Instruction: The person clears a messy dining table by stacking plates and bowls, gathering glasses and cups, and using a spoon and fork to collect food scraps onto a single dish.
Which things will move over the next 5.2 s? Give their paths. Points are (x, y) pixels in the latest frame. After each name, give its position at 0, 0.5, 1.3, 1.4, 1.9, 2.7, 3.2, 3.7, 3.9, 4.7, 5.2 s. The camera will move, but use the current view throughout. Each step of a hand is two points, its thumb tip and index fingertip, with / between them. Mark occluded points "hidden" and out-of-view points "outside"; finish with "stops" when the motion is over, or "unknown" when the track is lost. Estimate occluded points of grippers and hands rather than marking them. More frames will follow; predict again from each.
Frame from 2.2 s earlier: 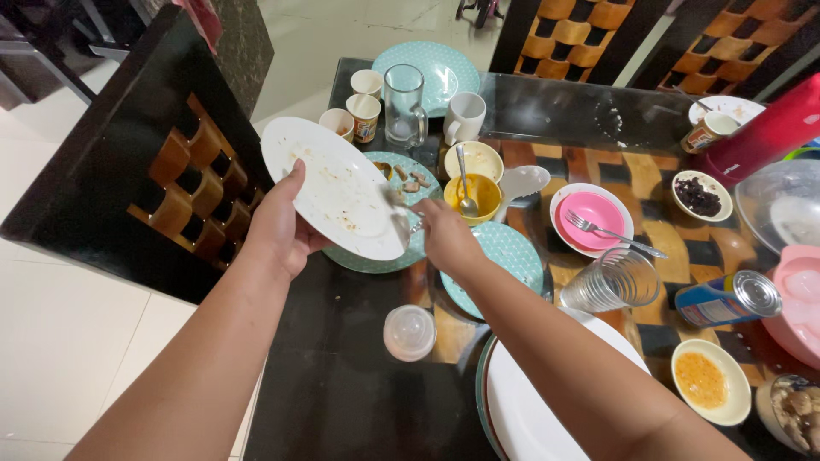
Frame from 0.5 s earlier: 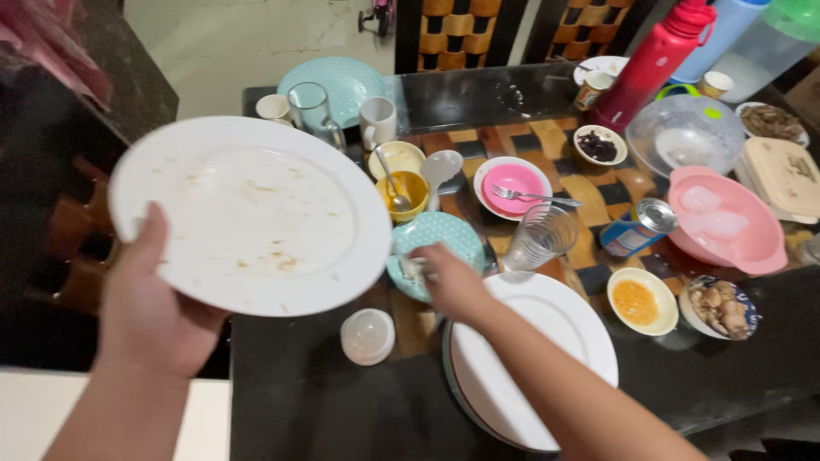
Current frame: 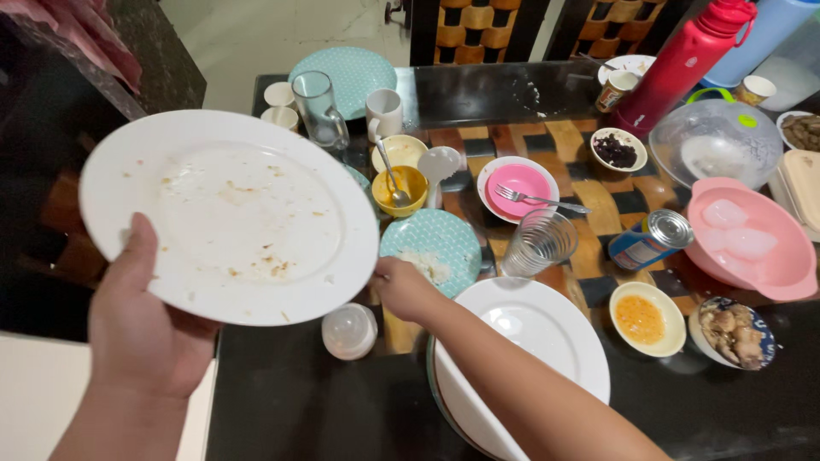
white dinner plate with crumbs: (231, 215) (494, 374) (510, 360) (511, 361) (499, 349) stops
ribbed clear drinking glass: (538, 243) (538, 243) (538, 243) (538, 243) (538, 243) (593, 214) stops
small teal dotted plate with rice: (430, 254) (430, 254) (430, 254) (430, 254) (430, 254) (424, 255) (419, 256) (435, 246) (460, 250) (819, 365) (784, 348)
left hand: (135, 214)/(183, 193) (451, 352)/(477, 360) (482, 343)/(457, 340) (483, 343)/(462, 340) (479, 305)/(451, 297) (410, 264)/(393, 274) (393, 254)/(397, 262) (397, 241)/(408, 251) (423, 241)/(438, 251) (617, 287)/(610, 294) (625, 279)/(623, 276)
right hand: (371, 280)/(363, 272) (594, 335)/(573, 324) (603, 352)/(607, 338) (602, 350)/(610, 337) (552, 295)/(582, 250) (577, 226)/(626, 202) (473, 247)/(475, 238) (490, 232)/(487, 226) (528, 245)/(523, 236) outside outside

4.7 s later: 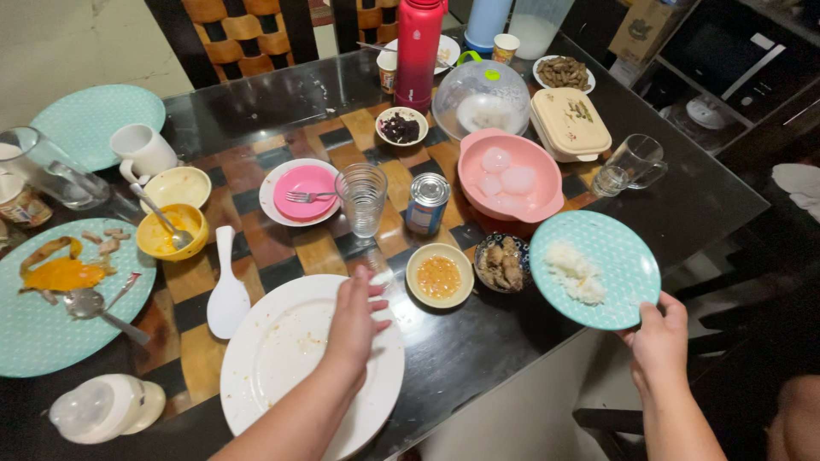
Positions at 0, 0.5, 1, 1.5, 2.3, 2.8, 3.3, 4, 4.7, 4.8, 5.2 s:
small teal dotted plate with rice: (594, 269) (587, 259) (576, 253) stops
small bright pink bowl: (305, 192) (305, 192) (305, 192) (300, 189) (275, 170) (240, 155) (291, 191) (283, 233) (283, 281) (287, 285) (265, 298)
metal fork: (316, 196) (316, 196) (316, 196) (302, 186) (309, 198) (313, 205) stops
left hand: (359, 273)/(374, 277) (383, 258)/(389, 255) (293, 216)/(297, 215) (269, 194)/(275, 195) (229, 164)/(231, 157) (190, 149)/(190, 141) (228, 194)/(228, 187) (208, 222)/(254, 236) (204, 294)/(235, 282) (210, 296)/(240, 280) (183, 313)/(214, 296)
right hand: (649, 301)/(652, 292) (618, 289)/(621, 285) (600, 244)/(621, 232) (309, 173)/(311, 174) (325, 153)/(328, 152) (306, 160)/(293, 147) (318, 191)/(316, 176) (318, 241)/(310, 234) (328, 300)/(316, 291) (320, 308)/(307, 301) (312, 318)/(301, 310)

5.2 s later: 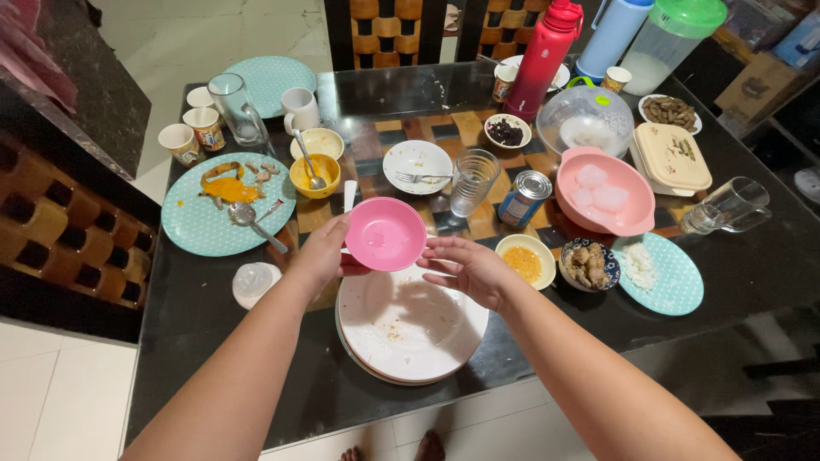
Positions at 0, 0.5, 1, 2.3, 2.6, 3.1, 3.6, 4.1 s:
small bright pink bowl: (386, 234) (381, 246) (390, 239) (418, 243) (471, 241) (560, 242) (600, 247) (587, 263)
left hand: (346, 219)/(361, 216) (341, 234)/(359, 231) (347, 230)/(364, 229) (381, 230)/(401, 227) (442, 222)/(457, 224) (538, 213)/(542, 228) (594, 239)/(575, 222) (592, 257)/(566, 242)
right hand: (439, 247)/(426, 242) (432, 258)/(424, 250) (425, 269)/(426, 265) (449, 269)/(463, 235) (503, 271)/(521, 238) (601, 268)/(619, 241) (644, 261)/(662, 245) (630, 262)/(639, 259)

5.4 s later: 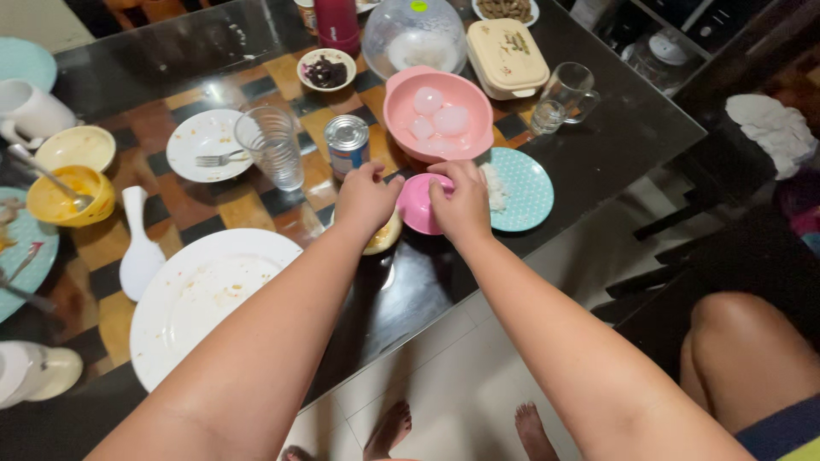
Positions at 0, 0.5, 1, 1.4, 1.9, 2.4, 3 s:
white dinner plate with crumbs: (220, 310) (220, 310) (220, 310) (220, 310) (235, 325) (240, 326) (232, 329)
left hand: (399, 179)/(378, 167) (199, 220)/(204, 219) (134, 305)/(132, 297) (133, 336)/(126, 315) (153, 341)/(164, 342) (164, 342)/(146, 353) (150, 359)/(147, 357)
right hand: (435, 181)/(436, 171) (292, 218)/(290, 213) (222, 280)/(222, 269) (257, 291)/(262, 270) (284, 285)/(312, 267) (300, 275)/(313, 279) (288, 271)/(294, 271)

